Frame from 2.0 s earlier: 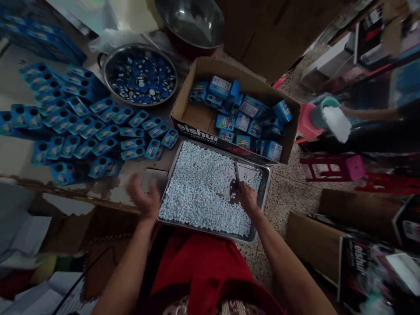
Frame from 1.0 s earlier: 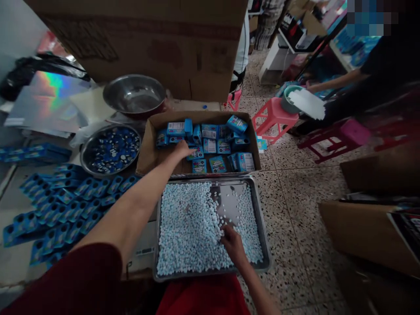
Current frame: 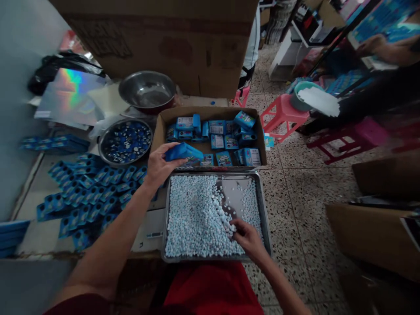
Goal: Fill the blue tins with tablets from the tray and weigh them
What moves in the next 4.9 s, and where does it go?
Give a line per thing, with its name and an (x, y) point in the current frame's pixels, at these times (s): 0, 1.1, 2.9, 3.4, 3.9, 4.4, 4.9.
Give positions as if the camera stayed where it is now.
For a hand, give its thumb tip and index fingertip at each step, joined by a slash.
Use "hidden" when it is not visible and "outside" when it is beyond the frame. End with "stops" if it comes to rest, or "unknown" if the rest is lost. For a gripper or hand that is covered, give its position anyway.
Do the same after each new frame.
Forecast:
narrow metal scoop: (225, 219) (220, 206) (222, 206) (211, 210) (206, 213) (242, 198) (212, 201)
blue tin: (184, 153) (200, 206) (196, 191) (196, 197) (199, 201) (192, 206) (180, 203)
left hand: (186, 158)/(178, 146) (189, 213)/(189, 197) (198, 195)/(191, 189) (187, 203)/(189, 195) (188, 208)/(190, 200) (189, 211)/(185, 203) (178, 207)/(172, 200)
right hand: (234, 236)/(229, 229) (236, 215)/(224, 215) (229, 225)/(224, 219) (228, 217)/(221, 213) (220, 219)/(215, 219) (250, 210)/(249, 206) (220, 213)/(217, 208)

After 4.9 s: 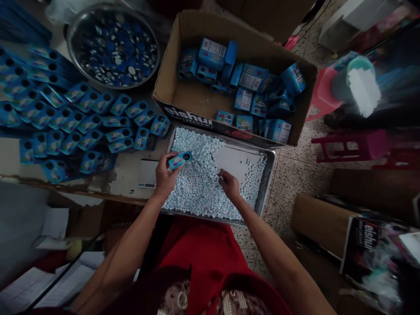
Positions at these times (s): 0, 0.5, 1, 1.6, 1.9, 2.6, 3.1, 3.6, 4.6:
narrow metal scoop: (216, 167) (209, 176) (212, 182) (227, 189) (239, 192) (211, 182) (226, 179) (238, 180) hidden
blue tin: (179, 160) (187, 163) (193, 169) (195, 174) (187, 172) (179, 174) (174, 173) (106, 163) (113, 161)
left hand: (182, 164)/(175, 155) (184, 168)/(184, 159) (186, 174)/(191, 165) (195, 180)/(193, 169) (192, 180)/(187, 170) (179, 179)/(177, 170) (174, 179)/(169, 169) (121, 169)/(100, 170) (228, 178)/(229, 170)
right hand: (222, 181)/(219, 176) (226, 189)/(220, 185) (230, 192)/(223, 191) (248, 202)/(241, 199) (254, 202)/(248, 198) (225, 188)/(220, 186) (245, 188)/(239, 187) (250, 194)/(247, 185) (223, 192)/(222, 181)

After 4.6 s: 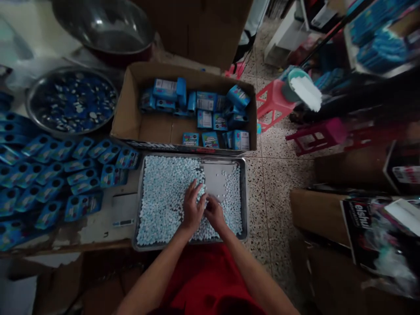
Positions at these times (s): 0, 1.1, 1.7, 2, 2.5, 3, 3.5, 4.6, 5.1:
narrow metal scoop: hidden hidden hidden hidden (186, 204) (214, 201) hidden (193, 203) (219, 186)
blue tin: (241, 140) (241, 126) (197, 168) (180, 185) (176, 191) (171, 190) (200, 181) (177, 187) (171, 181)
left hand: (203, 195)/(203, 187) (243, 135)/(235, 119) unknown
right hand: (205, 210)/(203, 199) (222, 220)/(220, 206) (222, 230)/(212, 213) (211, 225)/(202, 211) (194, 213)/(188, 208) (222, 217)/(217, 206) (202, 209)/(202, 204) (203, 219)/(196, 210) (226, 201)/(223, 191)

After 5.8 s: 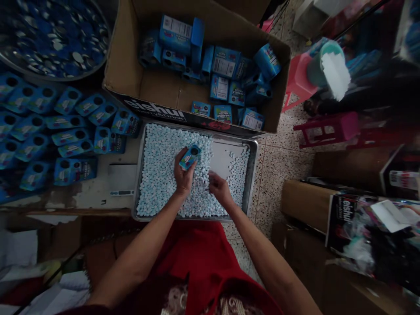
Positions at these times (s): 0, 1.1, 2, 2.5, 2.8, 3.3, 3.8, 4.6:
narrow metal scoop: hidden (202, 174) (226, 175) (216, 155) (209, 166) hidden hidden (193, 179)
blue tin: (190, 157) (181, 162) (132, 184) (52, 196) stops
blue tin: (201, 109) (201, 109) (201, 109) (201, 109) (201, 109) (201, 109) (202, 109) (163, 150)
left hand: (195, 161)/(186, 149) (179, 168)/(179, 156) (132, 192)/(123, 184) unknown
right hand: (210, 187)/(206, 175) (219, 185)/(208, 183) (233, 188)/(229, 181) (222, 172)/(221, 164) (216, 184)/(213, 175) (207, 190)/(204, 179) (221, 200)/(218, 186) (218, 211)/(201, 194)

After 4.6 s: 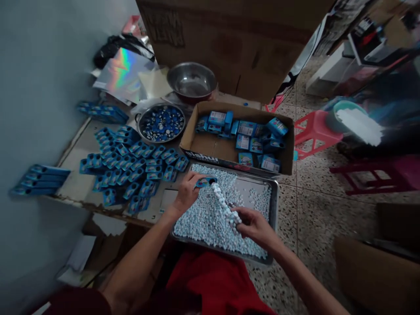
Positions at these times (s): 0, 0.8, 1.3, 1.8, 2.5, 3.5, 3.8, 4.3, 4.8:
narrow metal scoop: (223, 203) (212, 207) (243, 210) (231, 203) (228, 204) (251, 193) (224, 190) (216, 202) (220, 205)
blue tin: (205, 182) (207, 195) (206, 190) (222, 185) (212, 187) (209, 192) (199, 189) (197, 189) (204, 193)
left hand: (200, 184)/(207, 178) (199, 199)/(209, 191) (206, 198)/(203, 190) (222, 191)/(218, 184) (210, 190)/(213, 184) (209, 195)/(208, 188) (200, 193)/(196, 186) (197, 192)/(196, 185) (203, 198)/(205, 191)
right hand: (240, 230)/(228, 216) (223, 218)/(220, 213) (252, 235)/(249, 225) (230, 221)/(230, 212) (240, 219)/(232, 210) (249, 209)/(252, 203) (226, 210)/(227, 199) (229, 220)/(221, 211) (233, 220)/(225, 216)

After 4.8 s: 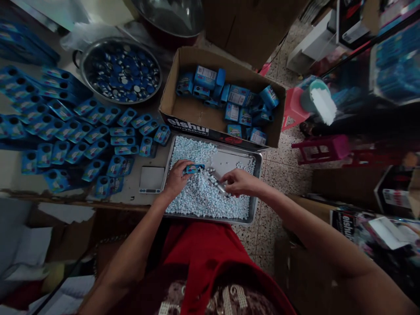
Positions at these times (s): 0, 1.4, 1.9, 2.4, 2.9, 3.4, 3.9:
narrow metal scoop: (217, 179) (206, 176) (206, 176) (216, 171) (218, 167) (255, 188) (233, 181)
blue tin: (116, 165) (116, 165) (100, 153) hidden hidden hidden hidden
blue tin: (103, 186) (103, 186) (86, 169) hidden hidden hidden hidden
blue tin: (194, 168) (75, 198) (52, 181) (52, 181) hidden hidden hidden
blue tin: (185, 84) (185, 84) (185, 84) (185, 84) (190, 77) (192, 125) (193, 167)
left hand: (192, 173)/(194, 165) (82, 197)/(69, 202) (101, 167)/(64, 173) (185, 102)/(181, 97) (202, 76)/(187, 77) unknown
right hand: (228, 192)/(219, 189) (117, 191)/(126, 171) (106, 174)/(103, 166) (226, 183)/(226, 180) (225, 184)/(222, 182) (252, 209)/(251, 204) (232, 200)/(230, 197)

